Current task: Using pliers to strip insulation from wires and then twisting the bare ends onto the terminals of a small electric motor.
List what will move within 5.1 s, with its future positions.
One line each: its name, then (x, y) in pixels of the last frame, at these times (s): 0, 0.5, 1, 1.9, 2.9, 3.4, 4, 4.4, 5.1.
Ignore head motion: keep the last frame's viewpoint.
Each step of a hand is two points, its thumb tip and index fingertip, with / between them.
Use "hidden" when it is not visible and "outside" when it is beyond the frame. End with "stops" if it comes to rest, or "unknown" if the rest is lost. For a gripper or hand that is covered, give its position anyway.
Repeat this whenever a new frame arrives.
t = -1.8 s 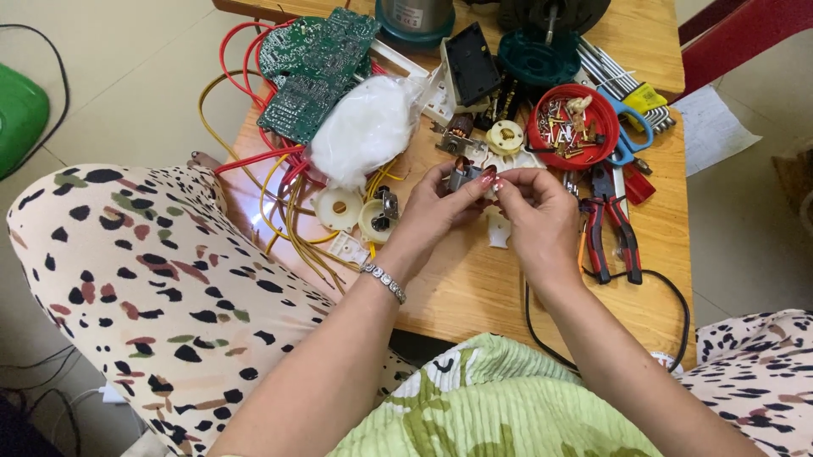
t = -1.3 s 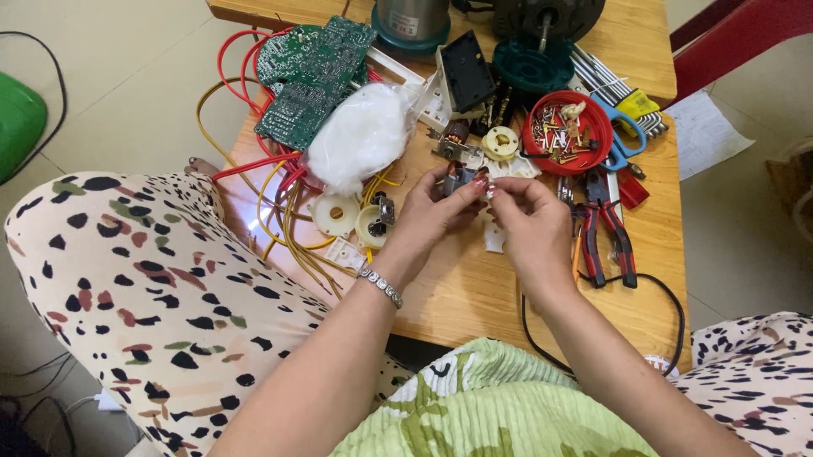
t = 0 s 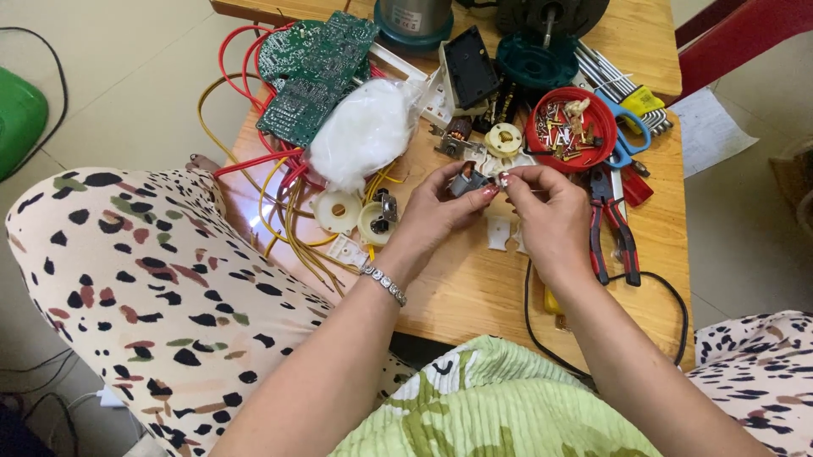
small grey motor stator with copper windings: (469, 182) (468, 181) (474, 183) (477, 184) (483, 183) (484, 182) (482, 182) (482, 185) (485, 191)
left hand: (495, 193)/(466, 167) (491, 192)/(464, 163) (498, 200)/(475, 166) (503, 205)/(483, 164) (498, 195)/(481, 172) (500, 191)/(483, 172) (496, 190)/(480, 174) (497, 195)/(481, 177) (506, 203)/(490, 184)

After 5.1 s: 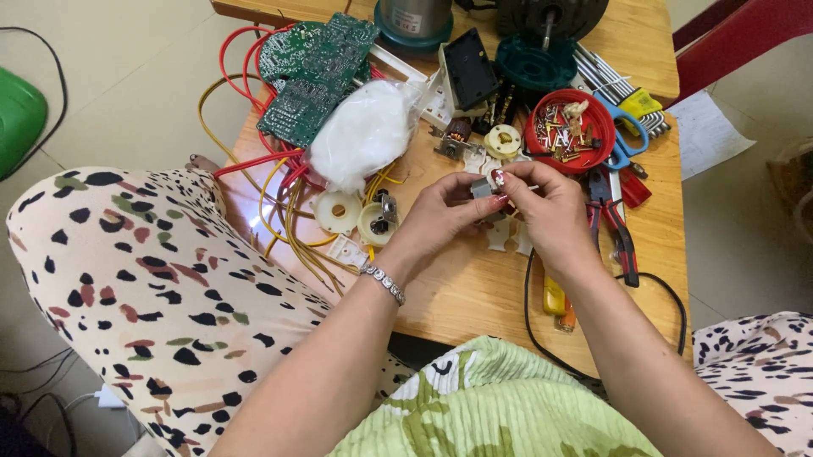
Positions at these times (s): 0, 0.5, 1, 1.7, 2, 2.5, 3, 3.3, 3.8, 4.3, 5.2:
small grey motor stator with copper windings: (484, 190) (485, 191) (484, 190) (481, 186) (480, 184) (478, 185) (480, 185) (481, 184) (480, 184) (473, 187) (467, 179)
left hand: (505, 203)/(490, 184) (506, 199)/(488, 184) (502, 193)/(486, 180) (493, 187)/(476, 173) (491, 186)/(476, 172) (488, 183)/(479, 170) (489, 188)/(478, 171) (488, 187)/(477, 170) (476, 178)/(472, 160) (495, 200)/(470, 167) (489, 198)/(463, 160)
right hand: (500, 177)/(498, 174) (501, 182)/(495, 179) (498, 182)/(492, 181) (508, 189)/(507, 184) (515, 190)/(511, 186) (517, 189)/(513, 183) (514, 189)/(508, 184) (516, 190)/(511, 185) (510, 191)/(504, 188) (507, 189)/(501, 187) (504, 189)/(497, 188)

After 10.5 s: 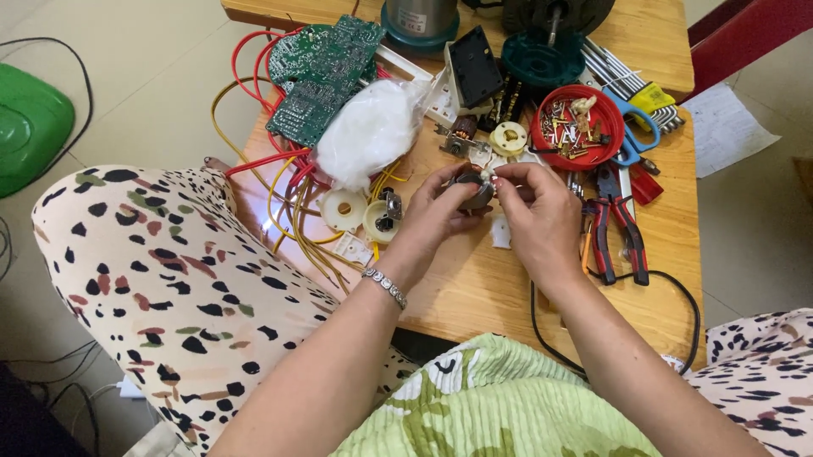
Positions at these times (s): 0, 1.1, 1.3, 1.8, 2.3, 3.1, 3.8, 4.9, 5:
small grey motor stator with copper windings: (473, 188) (468, 180) (464, 181) (467, 183) (468, 183) (476, 183) (459, 172) (466, 181) (471, 182)
cotton-tipped swab stick: (490, 180) (496, 190) (491, 189) (492, 191) (493, 189) (498, 191) (471, 188) (477, 190) (482, 194)
left hand: (479, 186)/(467, 165) (487, 183)/(462, 167) (480, 178)/(458, 167) (483, 179)/(459, 170) (479, 178)/(459, 172) (484, 173)/(470, 173) (435, 145)/(451, 165) (454, 159)/(464, 174) (462, 163)/(468, 176)
right hand: (503, 185)/(498, 175) (508, 187)/(503, 182) (502, 192)/(497, 186) (503, 194)/(499, 189) (504, 192)/(500, 187) (508, 187)/(503, 184) (478, 201)/(478, 197) (486, 197)/(481, 191) (492, 192)/(486, 181)

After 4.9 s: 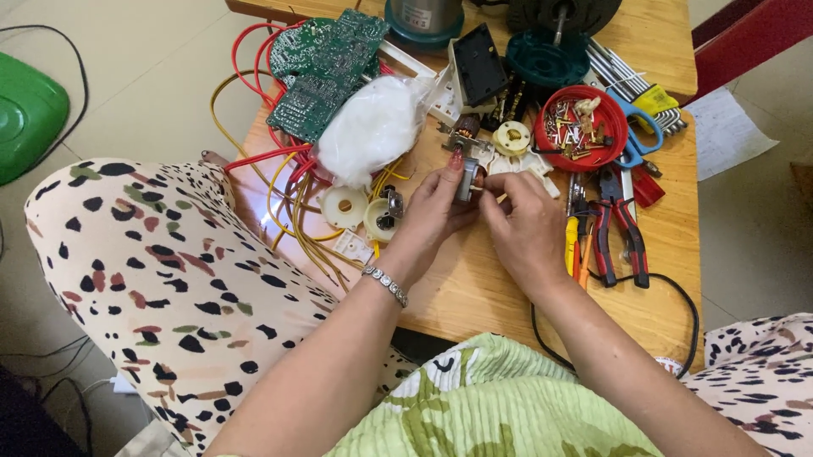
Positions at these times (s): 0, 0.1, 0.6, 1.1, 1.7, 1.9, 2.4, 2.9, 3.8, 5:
left hand: (456, 156)/(465, 172) (464, 160)/(469, 174) (463, 155)/(472, 176) (461, 155)/(471, 175) (459, 156)/(468, 175) (457, 156)/(467, 174) (455, 151)/(461, 167) (449, 149)/(454, 161) (463, 153)/(459, 153) (471, 161)/(466, 163)

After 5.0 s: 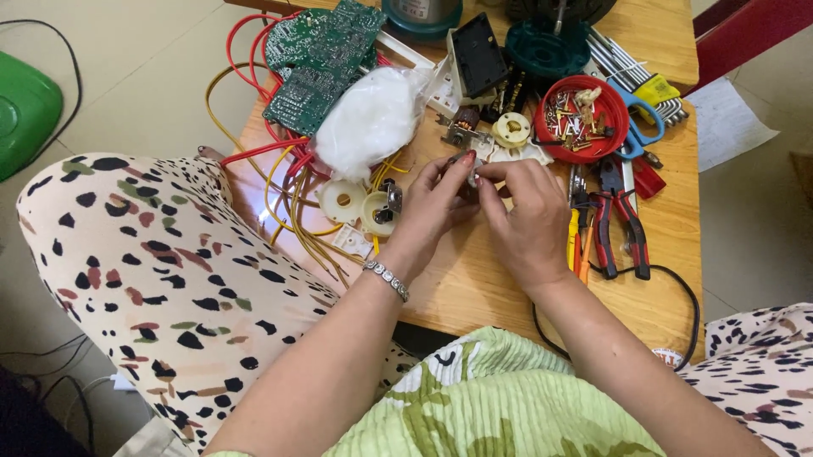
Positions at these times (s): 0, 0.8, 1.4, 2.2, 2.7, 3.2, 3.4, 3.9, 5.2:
cotton-tipped swab stick: (475, 175) (482, 179) (494, 167) (492, 166) (493, 164) (483, 161) (479, 161) (473, 163) (486, 163)
left hand: (469, 156)/(464, 159) (443, 143)/(454, 167) (476, 164)/(468, 168) (457, 151)/(462, 165) (452, 149)/(463, 164) (456, 146)/(465, 166) (459, 146)/(466, 167) (456, 149)/(458, 165) (459, 140)/(469, 162)
right hand: (482, 180)/(479, 173) (487, 189)/(488, 174) (504, 178)/(499, 165) (500, 177)/(496, 169) (504, 171)/(500, 163) (491, 171)/(488, 165) (487, 172)/(484, 169) (482, 174)/(480, 169) (491, 177)/(487, 171)

